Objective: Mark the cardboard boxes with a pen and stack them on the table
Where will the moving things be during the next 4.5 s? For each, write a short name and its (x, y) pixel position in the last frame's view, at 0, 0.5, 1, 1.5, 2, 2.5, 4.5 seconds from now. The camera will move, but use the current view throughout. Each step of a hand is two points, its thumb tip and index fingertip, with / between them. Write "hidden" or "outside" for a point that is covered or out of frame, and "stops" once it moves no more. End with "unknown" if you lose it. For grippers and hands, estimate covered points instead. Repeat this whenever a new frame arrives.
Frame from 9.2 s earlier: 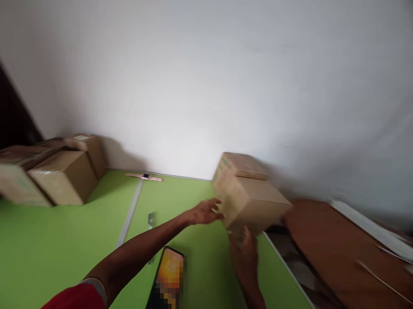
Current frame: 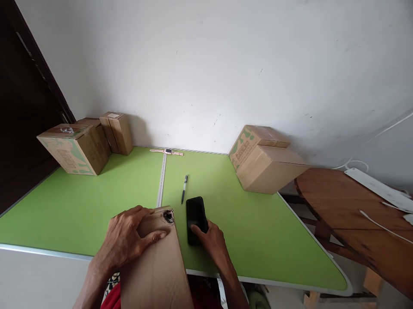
black smartphone: (196, 221) (202, 230) (179, 248) (181, 255) (211, 223) (196, 230) (201, 221)
plain cardboard box with small corner hole: (155, 262) (156, 269) (149, 280) (145, 283) (155, 269) (155, 269) (269, 243)
left hand: (161, 228)/(156, 216) (161, 231)/(157, 214) (156, 226)/(159, 221) (155, 225)/(158, 219) (152, 220)/(155, 216) (146, 218)/(149, 215) (239, 274)/(222, 202)
right hand: (194, 224)/(195, 226) (222, 224)/(187, 222) (202, 232)/(165, 242) (200, 234)/(165, 249) (220, 216)/(210, 219) (203, 223)/(202, 228) (322, 265)/(305, 248)

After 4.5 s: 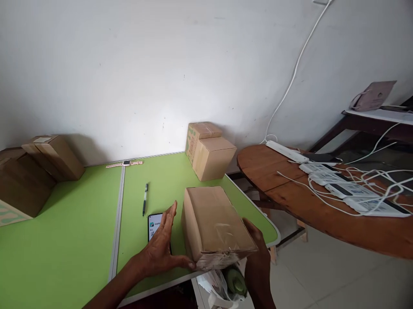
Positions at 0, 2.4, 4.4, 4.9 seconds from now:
plain cardboard box with small corner hole: (214, 227) hidden (162, 200) (162, 200)
right hand: (249, 230)/(242, 219) (21, 209)/(44, 187) (77, 225)/(87, 183) (93, 205)/(107, 192)

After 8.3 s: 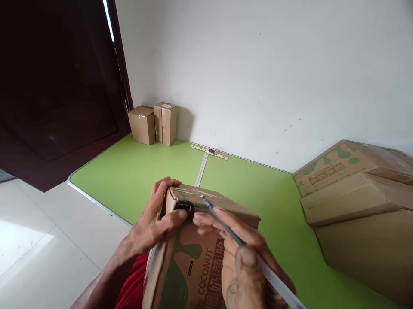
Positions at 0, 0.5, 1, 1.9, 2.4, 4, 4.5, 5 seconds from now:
black smartphone: (232, 255) (232, 255) (232, 255) (232, 255) (235, 242) (228, 257) (214, 253) (266, 279)
green-printed coconut cardboard box: (197, 253) (204, 253) (204, 252) (196, 236) (191, 236) hidden hidden (193, 233)
black and clear pen: (248, 249) (233, 239) hidden (223, 181) (228, 183) stops
left hand: (181, 211)/(183, 188) (195, 249)/(184, 178) (194, 249)/(184, 179) (170, 216)/(166, 181) (165, 206)/(162, 181) unknown
right hand: (249, 248)/(221, 217) (225, 245)/(223, 234) (227, 243)/(219, 242) (210, 183)/(214, 182) (225, 226)/(237, 230) (243, 222)/(206, 213) (232, 227)/(191, 210) (289, 258)/(222, 225)

